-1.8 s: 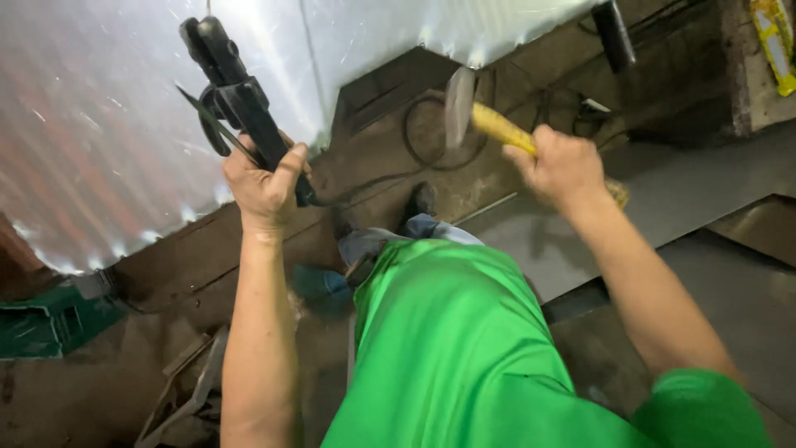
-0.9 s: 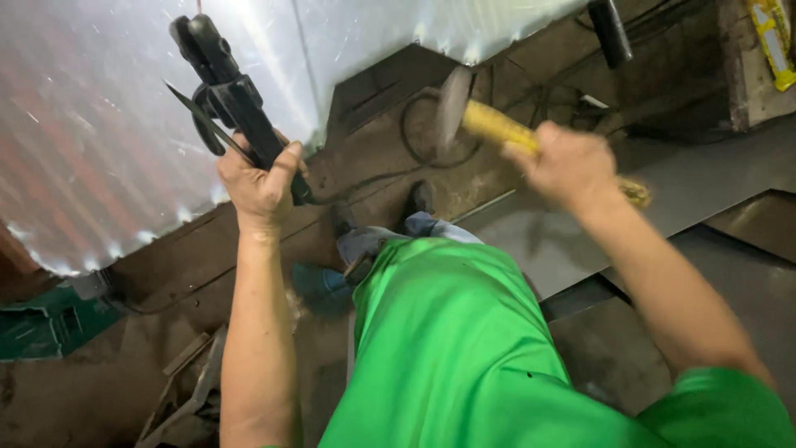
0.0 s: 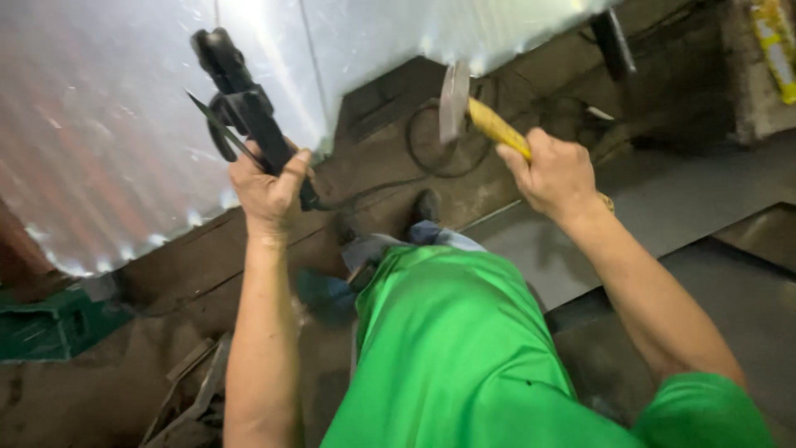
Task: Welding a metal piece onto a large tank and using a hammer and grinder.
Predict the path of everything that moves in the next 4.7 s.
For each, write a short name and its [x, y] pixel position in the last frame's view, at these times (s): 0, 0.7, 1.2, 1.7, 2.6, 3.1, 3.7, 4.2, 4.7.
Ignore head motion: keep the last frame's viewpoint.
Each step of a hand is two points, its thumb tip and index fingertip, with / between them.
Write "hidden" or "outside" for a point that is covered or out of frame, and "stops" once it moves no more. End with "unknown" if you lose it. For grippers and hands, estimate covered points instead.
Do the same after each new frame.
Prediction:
black welding electrode holder: [251, 115] [260, 122] [356, 168] [583, 115] [558, 138] [596, 130] [625, 127] [619, 122] [596, 131]
yellow-handled hammer: [520, 146] [547, 68] [569, 4] stops
green-handled flat screwdriver: [234, 138] [252, 146] [370, 199] [417, 187] [335, 109] [359, 91] [398, 75] [412, 144] [399, 147]
left hand: [296, 146]/[288, 149] [303, 150]/[293, 153] [378, 206]/[365, 173] [429, 174]/[398, 184] [344, 104]/[325, 114] [375, 96]/[351, 94] [387, 73]/[384, 76] [412, 138]/[411, 161] [404, 153]/[410, 172]

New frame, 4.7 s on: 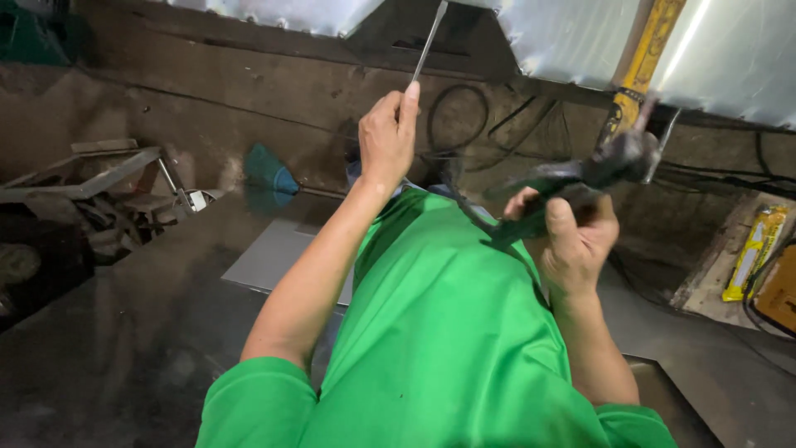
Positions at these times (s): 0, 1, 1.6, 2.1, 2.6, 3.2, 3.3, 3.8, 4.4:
black welding electrode holder: [575, 189] [709, 224] [614, 200] [509, 199] [559, 167] [616, 173] [617, 176] [629, 191] [755, 206]
green-handled flat screwdriver: [414, 82] [433, 81] [367, 152] [335, 129] [373, 117] [407, 99] [409, 98] [420, 79] [444, 112]
left hand: [414, 91]/[408, 115] [437, 84]/[423, 105] [370, 157]/[371, 153] [337, 133]/[336, 132] [376, 121]/[378, 147] [409, 114]/[418, 120] [412, 111]/[421, 118] [420, 89]/[435, 113] [441, 118]/[449, 143]
right hand: [554, 204]/[556, 188] [716, 240]/[672, 224] [613, 209]/[592, 196] [490, 202]/[490, 193] [539, 173]/[529, 167] [592, 188]/[582, 178] [596, 191]/[591, 177] [609, 207]/[604, 192] outside/[781, 193]

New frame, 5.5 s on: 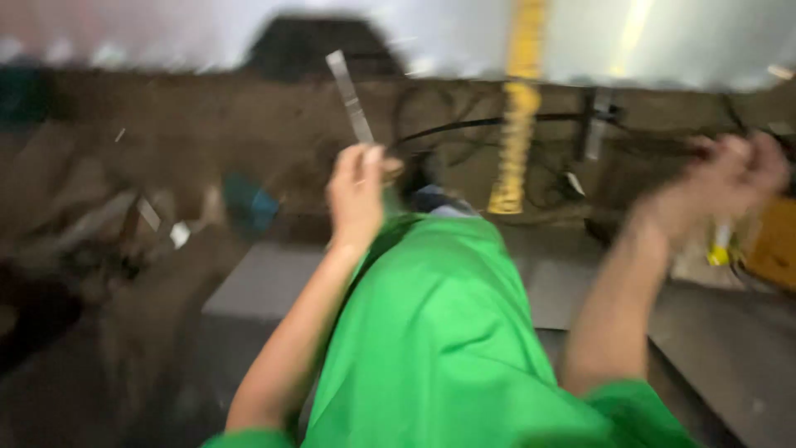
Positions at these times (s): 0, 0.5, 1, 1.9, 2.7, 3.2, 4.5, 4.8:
yellow-handled hammer: [525, 62] [525, 62] [525, 62] [525, 62] [447, 199] [424, 211] [430, 206] [448, 173]
green-handled flat screwdriver: [366, 139] [346, 116] [350, 104] [312, 98] [320, 84] [318, 93] [307, 102] [317, 102]
left hand: [373, 151]/[379, 153] [340, 118]/[343, 129] [261, 32]/outside [322, 108]/[318, 126] [328, 97]/[323, 117] [327, 97]/[327, 116] [317, 106]/[319, 132] [325, 107]/[322, 129]
right hand: [663, 123]/[648, 133] [379, 164]/[383, 147] [349, 133]/[353, 126] [415, 105]/[450, 93] [430, 205]/[446, 190] [400, 209]/[414, 198] [406, 219]/[422, 206] [423, 193]/[442, 189]

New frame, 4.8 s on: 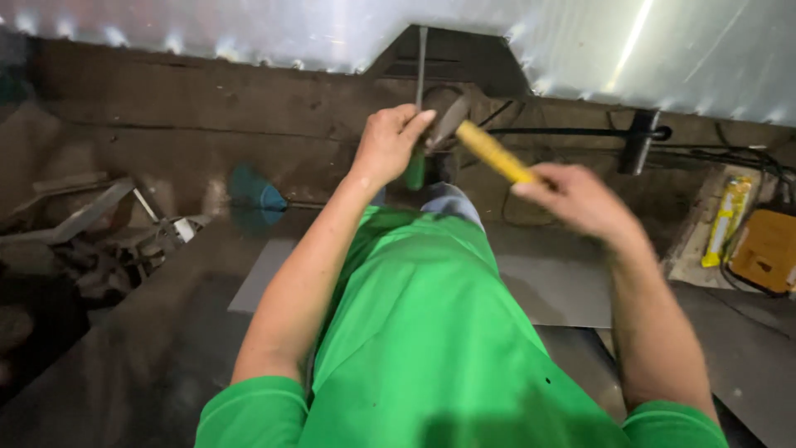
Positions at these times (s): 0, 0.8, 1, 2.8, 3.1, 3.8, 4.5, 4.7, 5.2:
yellow-handled hammer: [537, 183] [520, 213] [539, 214] [555, 209] [544, 201] [562, 211] [544, 213] [556, 212] [657, 139]
green-handled flat screwdriver: [419, 108] [420, 108] [424, 119] hidden hidden [453, 142] [442, 125] [451, 135] [313, 129]
left hand: [430, 114]/[418, 135] [434, 114]/[432, 130] [438, 130]/[427, 107] unknown
right hand: [516, 201]/[524, 197] [503, 221]/[505, 208] [522, 221]/[524, 207] [542, 217]/[536, 203] [536, 216]/[530, 202] [540, 215]/[538, 206] [523, 214]/[524, 205] [535, 215]/[536, 207] [627, 135]/[645, 120]

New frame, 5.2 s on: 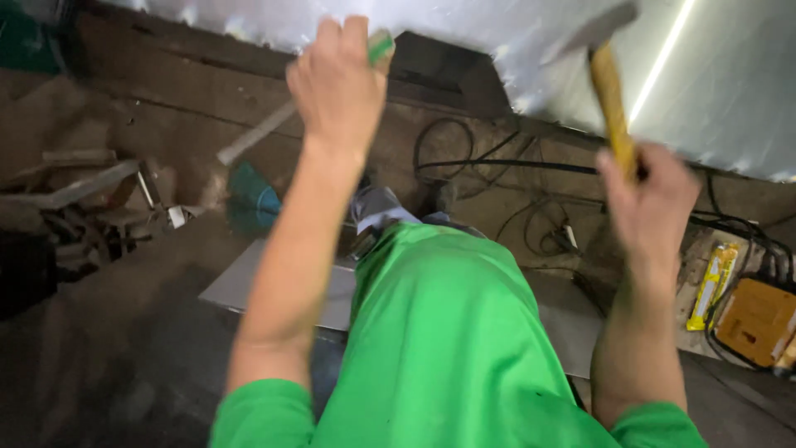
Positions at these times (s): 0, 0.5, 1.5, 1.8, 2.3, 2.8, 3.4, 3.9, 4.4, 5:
yellow-handled hammer: [624, 156] [654, 201] stops
green-handled flat screwdriver: [302, 103] [302, 33] outside outside outside [406, 178] [442, 191] [439, 139] [445, 140] [422, 128]
left hand: [383, 49]/[368, 25] [380, 39]/[371, 25] outside [381, 2]/outside [373, 23]/outside [385, 143]/[429, 108] [440, 41]/outside [474, 55]/outside [482, 50]/outside outside
right hand: [605, 161]/[624, 151] [485, 68]/[525, 18] [448, 62]/[442, 51] [395, 68]/[395, 49] [378, 77]/[384, 55] [420, 231]/[425, 215] [401, 208]/[406, 195] [421, 159]/[420, 168] [425, 161]/[421, 172] [419, 147]/[402, 162]

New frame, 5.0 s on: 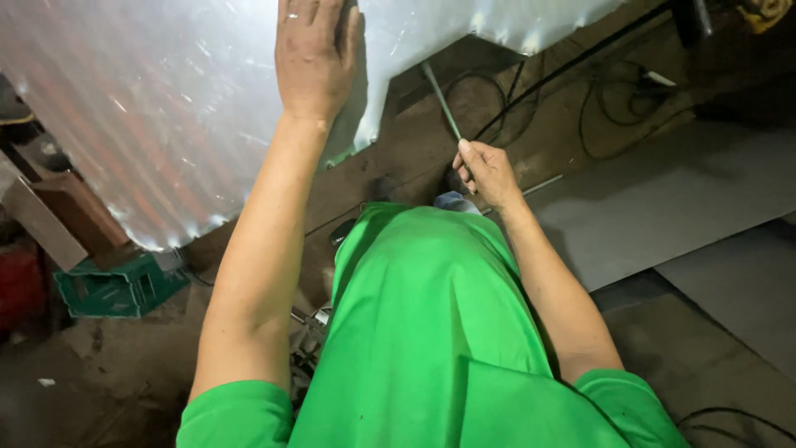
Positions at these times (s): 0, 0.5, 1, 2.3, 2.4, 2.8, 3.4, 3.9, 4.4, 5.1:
green-handled flat screwdriver: [454, 128] [444, 133] [477, 145] [484, 156] [483, 158] [465, 173] [193, 153] [85, 199] [115, 180] [39, 198]
right hand: [464, 145]/[458, 167] [455, 150]/[449, 178] [481, 159]/[474, 183] [479, 172]/[484, 188] [477, 176]/[483, 191] [433, 193]/[433, 206] [237, 240]/[225, 195] [147, 243]/[149, 226] [141, 229]/[149, 200] [97, 211]/[125, 181]

